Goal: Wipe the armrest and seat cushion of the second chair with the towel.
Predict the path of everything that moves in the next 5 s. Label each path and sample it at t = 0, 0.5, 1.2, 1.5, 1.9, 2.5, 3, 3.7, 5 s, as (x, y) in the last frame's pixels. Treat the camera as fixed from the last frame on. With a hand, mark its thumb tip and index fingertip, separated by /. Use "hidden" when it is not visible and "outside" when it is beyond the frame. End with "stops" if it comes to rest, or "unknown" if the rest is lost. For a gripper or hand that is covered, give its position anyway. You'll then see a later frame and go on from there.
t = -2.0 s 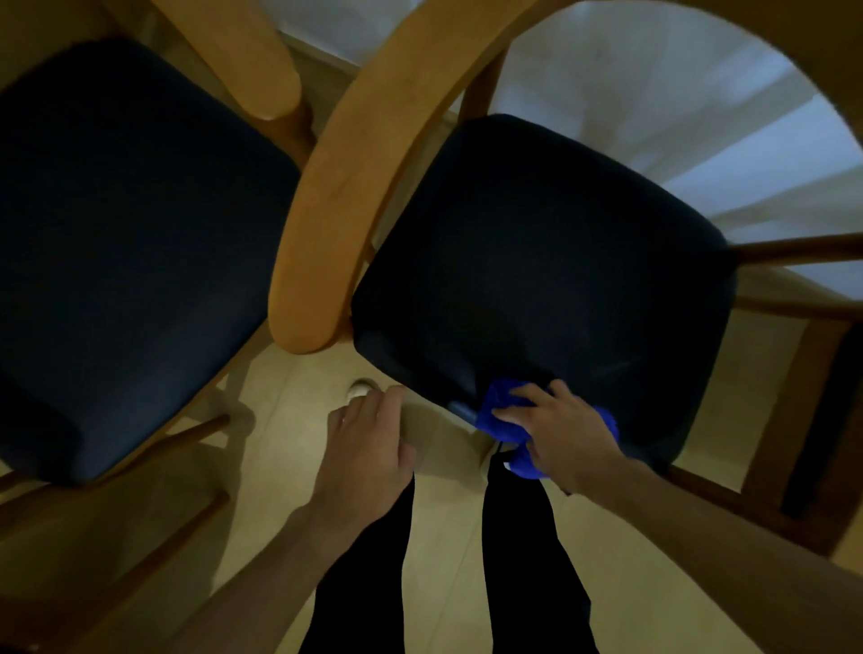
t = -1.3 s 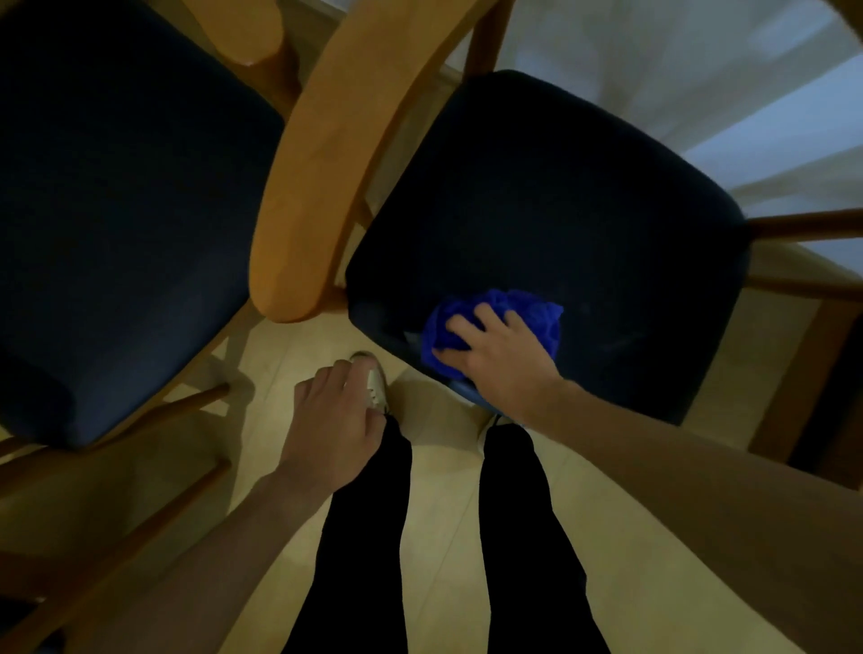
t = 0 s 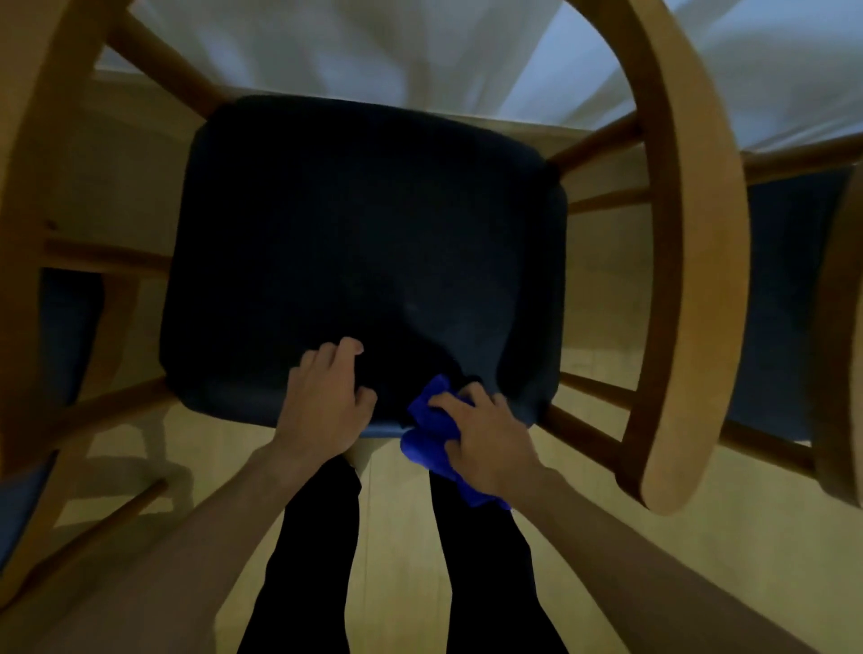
blue towel: (449, 440) (483, 350) (508, 338) (501, 401) (458, 409) (487, 392) (526, 312) (422, 359) (364, 162)
left hand: (366, 385)/(360, 347) (351, 416)/(348, 378) (429, 324)/(424, 293) (449, 342)/(447, 312) (388, 360)/(387, 328) (415, 371)/(420, 335) (399, 357)/(405, 322) (325, 371)/(325, 327) (230, 339)/(213, 294)
right hand: (446, 435)/(432, 392) (458, 334)/(473, 286) (524, 328)/(531, 283) (502, 428)/(519, 381) (481, 413)/(498, 363) (495, 403)/(514, 368) (538, 270)/(580, 238) (391, 359)/(390, 313) (340, 110)/(352, 84)

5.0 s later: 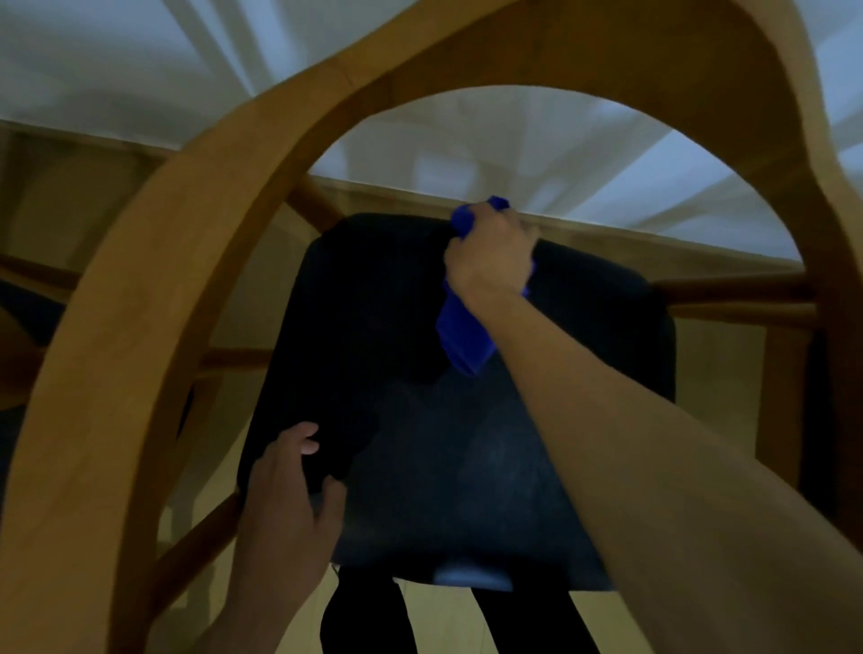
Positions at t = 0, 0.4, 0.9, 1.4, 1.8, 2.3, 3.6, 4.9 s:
blue towel: (479, 286) (350, 289) (607, 320) (452, 308) (364, 314) (318, 462) (375, 544) (731, 538)
left hand: (332, 479)/(320, 425) (342, 457)/(329, 406) (401, 447)/(389, 393) (301, 434)/(276, 393) (304, 505)/(286, 471) (268, 555)/(268, 532) outside/(237, 616) (527, 605)/(516, 535)
right hand: (464, 238)/(475, 213) (335, 245)/(341, 218) (608, 298)/(608, 255) (444, 275)/(465, 231) (316, 298)/(295, 248) (298, 507)/(252, 478) (378, 601)/(361, 612) (695, 504)/(676, 473)

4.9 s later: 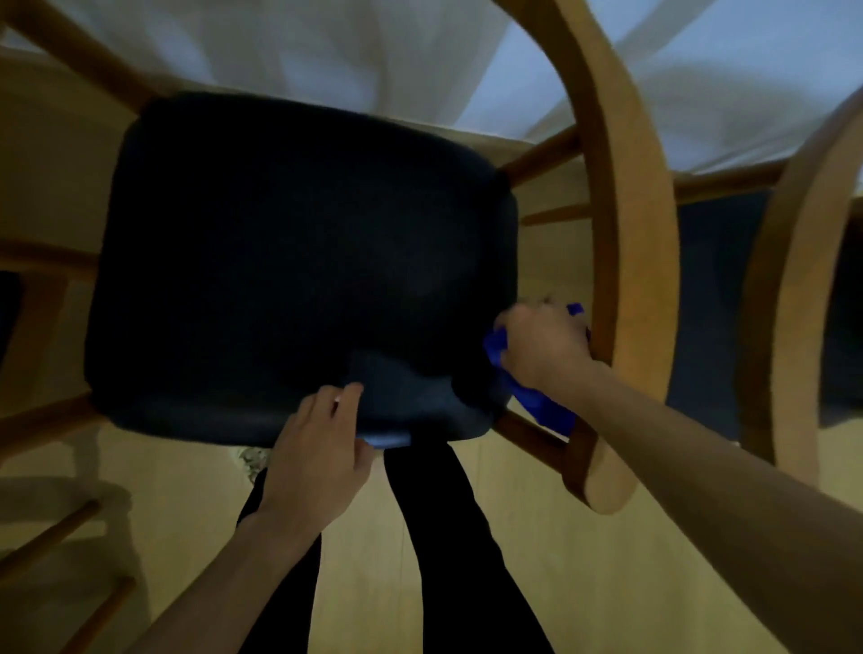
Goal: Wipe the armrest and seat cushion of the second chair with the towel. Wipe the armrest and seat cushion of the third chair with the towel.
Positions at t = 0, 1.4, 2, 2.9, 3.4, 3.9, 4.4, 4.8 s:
blue towel: (537, 369) outside outside outside outside hidden hidden outside
left hand: (364, 440)/(358, 388) outside outside outside outside unknown
right hand: (509, 346)/(500, 325) (11, 318)/outside outside outside outside unknown

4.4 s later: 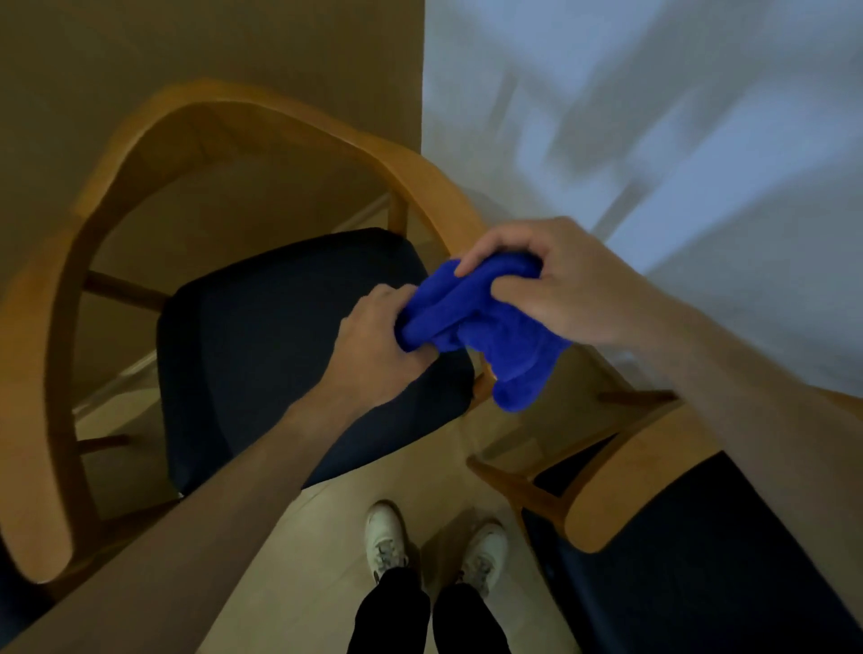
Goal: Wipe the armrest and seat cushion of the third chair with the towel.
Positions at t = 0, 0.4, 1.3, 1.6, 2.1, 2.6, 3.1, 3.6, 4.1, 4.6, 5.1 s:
blue towel: (480, 318) (487, 319) (471, 338) (466, 299) (405, 208) (294, 151) (146, 171) (72, 308) (26, 498) (51, 581) (34, 486)
left hand: (440, 347)/(435, 316) (445, 362)/(472, 308) (389, 350)/(404, 314) (387, 296)/(395, 262) (313, 261)/(312, 229) (226, 254)/(212, 218) (73, 274)/(39, 236) outside (97, 601)/(12, 612) (114, 649)/outside (86, 604)/outside
right hand: (486, 279)/(454, 271) (598, 345)/(568, 344) (461, 358)/(518, 325) (449, 315)/(507, 275) (396, 220)/(432, 173) (290, 155)/(303, 122) (159, 171)/(111, 145) (85, 301)/(22, 300) (46, 493)/outside (58, 589)/(73, 591) (74, 472)/outside

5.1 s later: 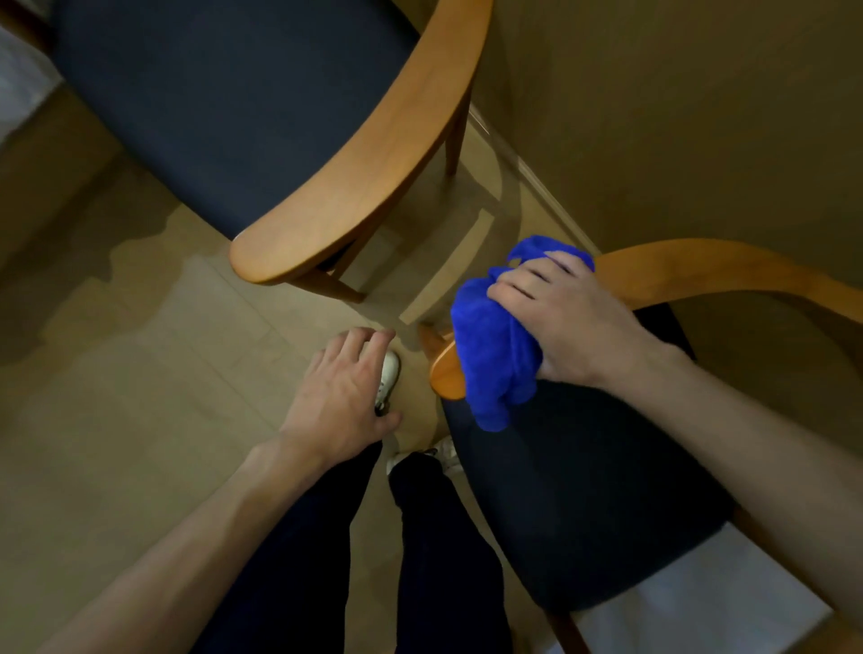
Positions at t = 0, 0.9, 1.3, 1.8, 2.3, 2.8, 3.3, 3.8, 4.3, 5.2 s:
blue towel: (510, 326) (439, 375) (547, 309) (728, 290) outside (843, 623) outside outside outside outside
left hand: (409, 410)/(395, 320) (374, 363)/(375, 287) (484, 286)/(483, 231) (706, 318)/(718, 246) (826, 439)/outside (855, 616)/outside outside (623, 653)/(684, 650) outside outside
right hand: (525, 366)/(492, 294) (448, 387)/(422, 384) (566, 341)/(537, 270) (757, 307)/(779, 258) outside (808, 636)/outside outside outside outside outside

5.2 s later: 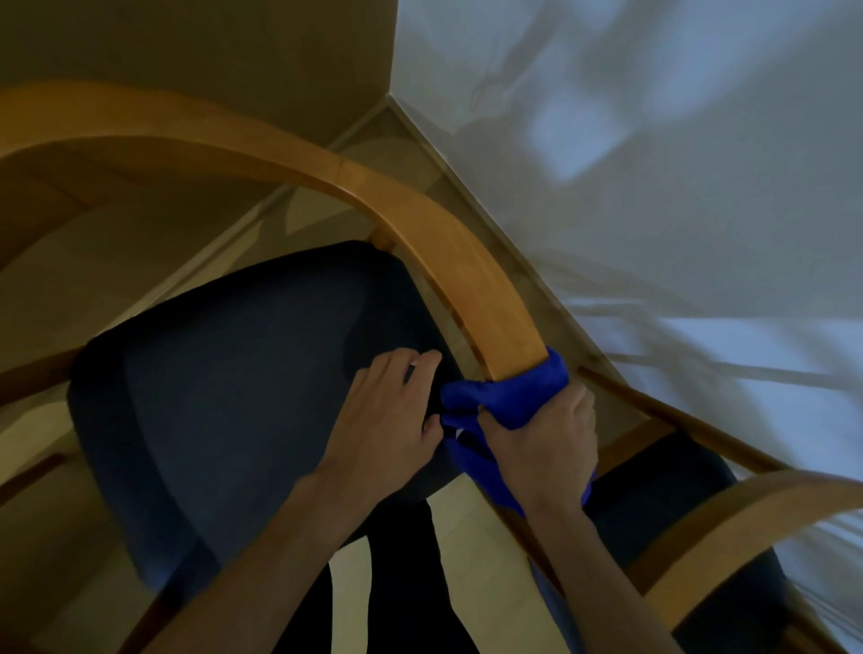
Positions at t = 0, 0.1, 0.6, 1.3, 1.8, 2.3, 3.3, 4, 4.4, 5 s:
blue towel: (512, 423) (507, 403) (427, 265) (124, 189) outside outside outside outside outside outside
left hand: (439, 412)/(438, 351) (435, 407)/(434, 346) (335, 378)/(316, 319) (70, 429)/outside outside outside outside outside outside outside
right hand: (480, 409)/(550, 380) (471, 387)/(540, 357) (380, 246)/(427, 211) (77, 222)/(35, 131) outside outside outside outside outside (72, 634)/(57, 639)

